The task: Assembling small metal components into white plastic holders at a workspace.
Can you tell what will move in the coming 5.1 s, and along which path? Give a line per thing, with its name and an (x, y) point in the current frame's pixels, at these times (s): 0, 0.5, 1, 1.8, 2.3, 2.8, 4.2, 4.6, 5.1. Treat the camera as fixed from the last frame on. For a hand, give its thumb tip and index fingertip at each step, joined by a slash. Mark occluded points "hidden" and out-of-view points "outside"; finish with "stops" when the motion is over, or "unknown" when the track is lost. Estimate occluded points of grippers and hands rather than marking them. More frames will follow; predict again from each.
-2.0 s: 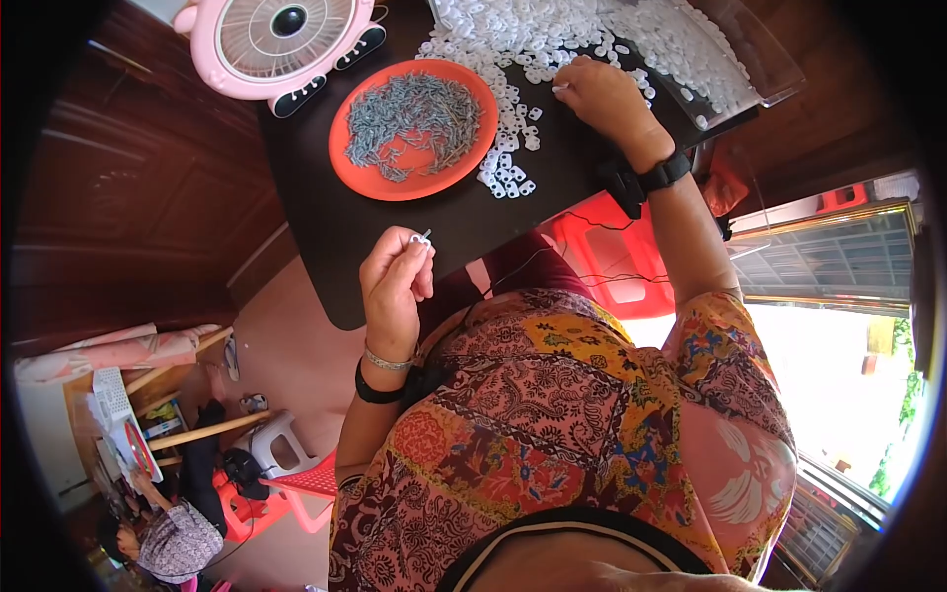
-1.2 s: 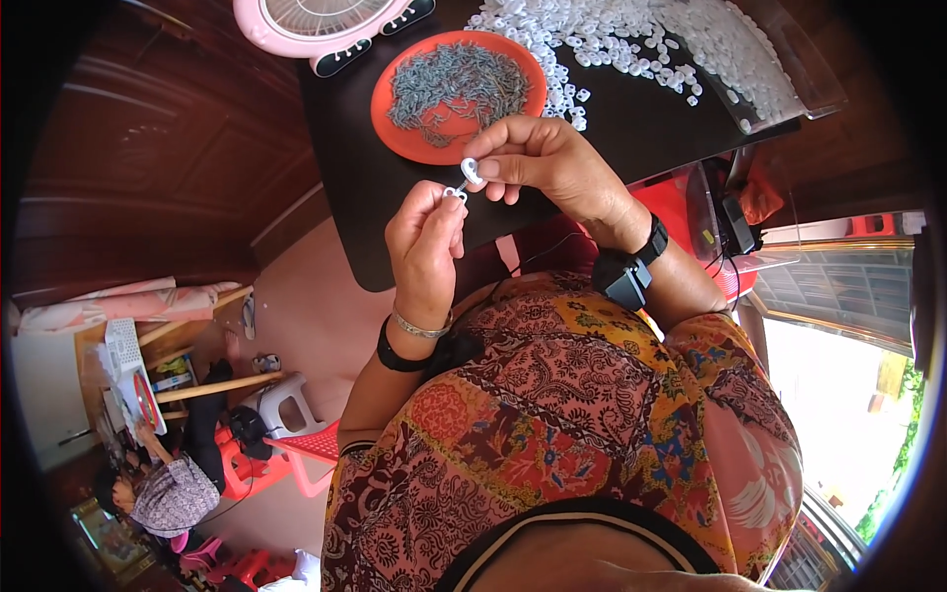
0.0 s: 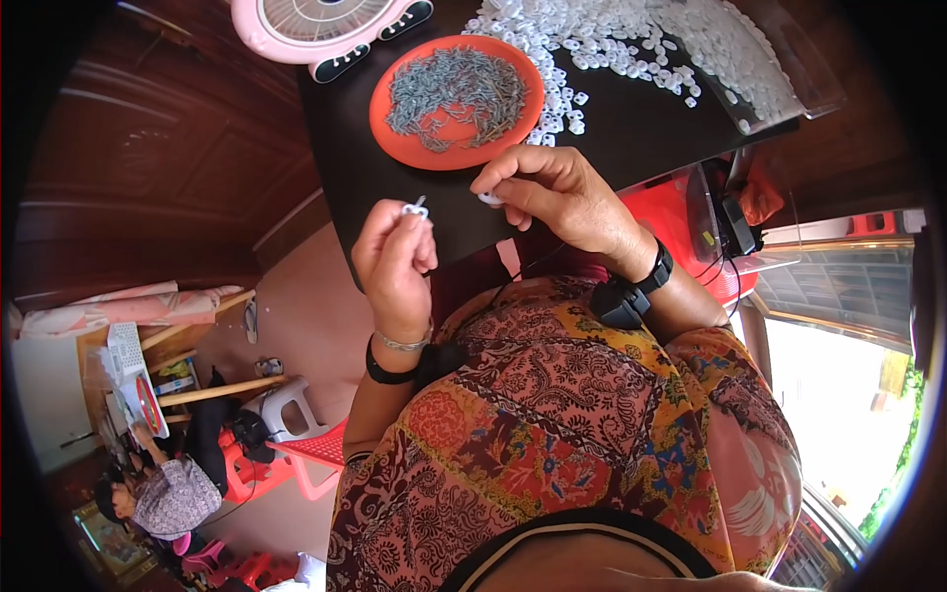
white plastic holder with metal pins: (416, 212) (422, 196) (415, 182) (406, 185) (441, 58) (432, 81) (434, 86) (440, 88) (443, 88)
white plastic holder: (490, 197) hidden hidden (623, 223) hidden hidden (469, 57) (452, 66) (454, 66)
left hand: (410, 213)/(418, 229) (417, 203)/(425, 214) (416, 189)/(426, 202) (402, 185)/(416, 202) (435, 62)/(444, 83) (427, 81)/(433, 99) (429, 88)/(431, 106) (435, 92)/(437, 110) (440, 91)/(443, 109)
right hand: (500, 189)/(479, 192) (639, 211)/(625, 206) (607, 257)/(593, 259) (640, 236)/(624, 242) (567, 6)/outside (465, 63)/(458, 59) (480, 70)/(475, 52) (470, 74)/(459, 56) (473, 72)/(462, 56)

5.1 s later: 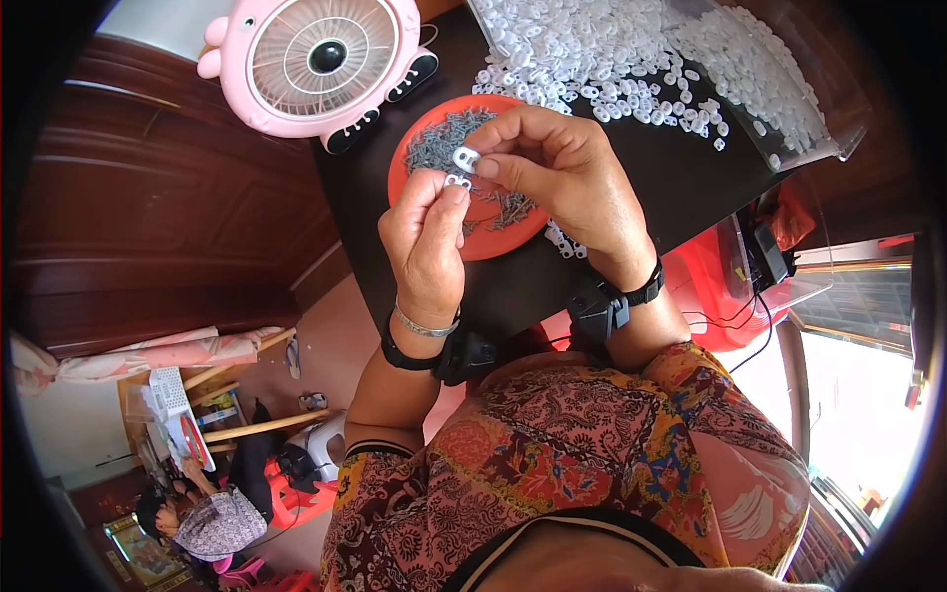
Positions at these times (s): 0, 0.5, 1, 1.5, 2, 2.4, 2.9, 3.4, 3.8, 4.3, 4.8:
white plastic holder: (466, 158) (463, 165) (461, 169) (463, 166) (462, 181) (456, 187) (457, 174) (458, 182) (447, 175) (447, 179) (460, 180)
left hand: (455, 187)/(460, 205) (454, 186)/(462, 205) (458, 182)/(468, 201) (455, 178)/(468, 197) (440, 175)/(459, 203) (428, 183)/(455, 203) (440, 180)/(460, 190) (445, 185)/(461, 199) (432, 181)/(450, 189) (426, 182)/(444, 212) (444, 187)/(459, 206)
right hand: (486, 165)/(473, 145) (485, 170)/(474, 155) (482, 177)/(467, 162) (474, 197)/(465, 155) (468, 205)/(456, 170) (464, 218)/(451, 180) (468, 197)/(455, 169) (462, 206)/(453, 176) stops

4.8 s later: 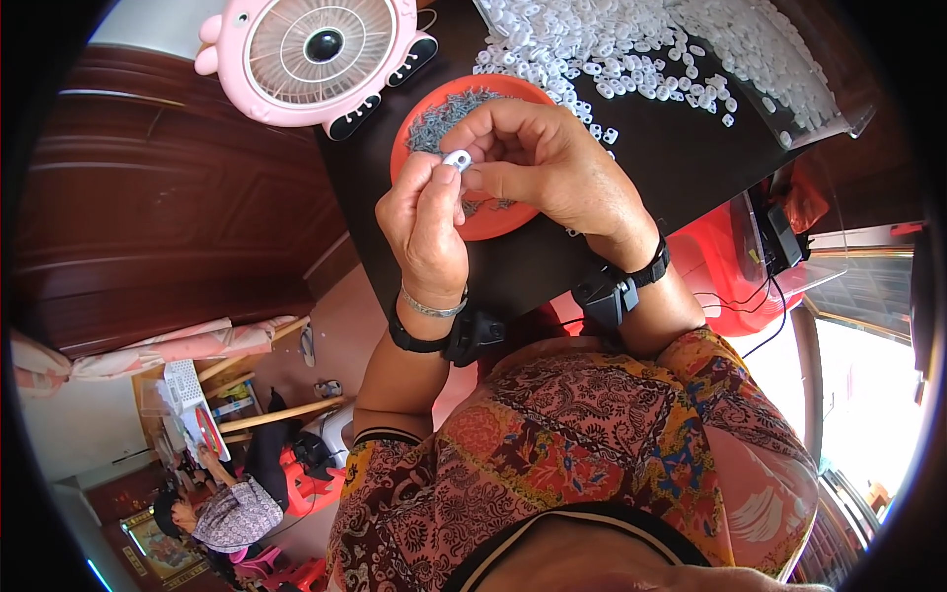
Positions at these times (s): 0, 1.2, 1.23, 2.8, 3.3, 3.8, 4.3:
white plastic holder with metal pins: (454, 166) (464, 173) (463, 173) (597, 21) hidden hidden hidden
white plastic holder: (459, 158) (463, 162) (462, 162) (597, 12) hidden hidden hidden
bunch of white plastic holders: (564, 213) (564, 213) (564, 213) (564, 213) (564, 213) (584, 118) (581, 111)
left hand: (443, 166)/(459, 185) (435, 156)/(453, 190) (435, 158)/(452, 193) (453, 177)/(466, 208) (462, 153)/(471, 183) (440, 148)/(455, 175) (439, 144)/(457, 170)
right hand: (466, 184)/(449, 154) (463, 195)/(453, 156) (462, 194)/(452, 155) (602, 45)/(595, 5) (648, 104)/(645, 61) (613, 153)/(602, 148) (613, 238)/(609, 229)

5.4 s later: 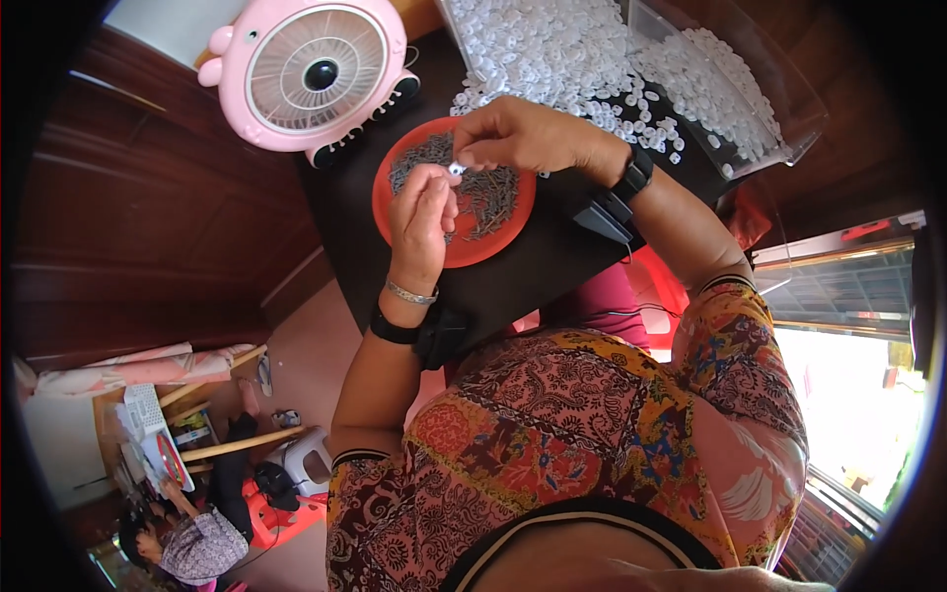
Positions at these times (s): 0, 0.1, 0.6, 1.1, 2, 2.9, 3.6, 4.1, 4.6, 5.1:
white plastic holder: (456, 170) (446, 183) (454, 193) (431, 181) (436, 185) (401, 174) (420, 177) (438, 181) (442, 185) (452, 190)
small metal pin: hidden hidden hidden hidden hidden hidden (441, 150) (443, 169) (442, 176) (447, 184)
left hand: (439, 175)/(456, 187) (435, 176)/(447, 188) (448, 184)/(454, 192) (436, 183)/(440, 191) (431, 177)/(440, 193) (395, 176)/(404, 184) (416, 177)/(423, 189) (436, 182)/(440, 191) (439, 185)/(443, 198) (444, 188)/(446, 205)
right hand: (466, 164)/(466, 165) (455, 176)/(455, 176) (444, 178)/(449, 175) (448, 181)/(447, 174) (450, 192)/(440, 170) (463, 195)/(456, 189) (452, 150)/(442, 147) (442, 158)/(441, 164) (441, 167)/(448, 176) (441, 178)/(454, 184)

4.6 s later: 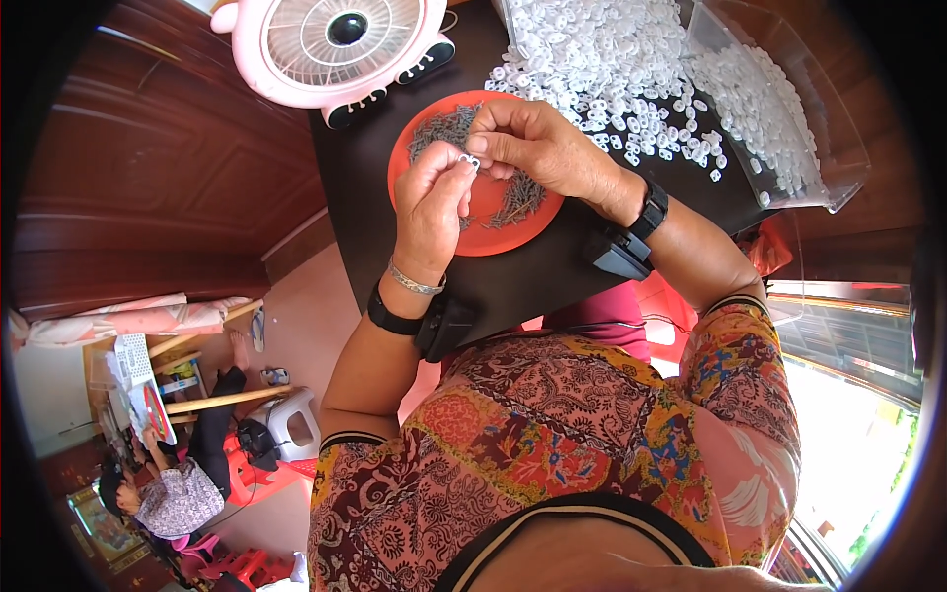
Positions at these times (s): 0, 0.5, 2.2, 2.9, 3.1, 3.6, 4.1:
white plastic holder: hidden hidden hidden (531, 83) (522, 78) (476, 136) (471, 151)
right hand: (472, 143)/(478, 154) (471, 156)/(484, 164) (568, 87)/(563, 83) (543, 86)/(538, 77) (534, 87)/(524, 74) (488, 137)/(467, 125) (484, 155)/(464, 145)

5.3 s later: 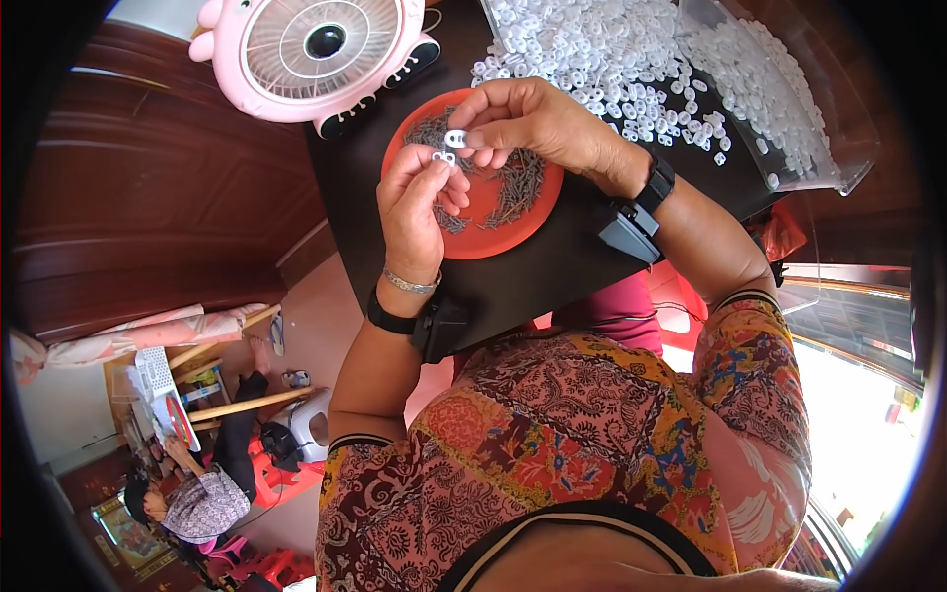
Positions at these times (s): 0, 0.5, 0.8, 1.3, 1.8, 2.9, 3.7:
right hand: (470, 138)/(454, 132) (472, 137)/(456, 131) (469, 140)/(454, 133) (469, 142)/(454, 133) (472, 139)/(457, 133) (470, 164)/(455, 150) (466, 177)/(451, 151)

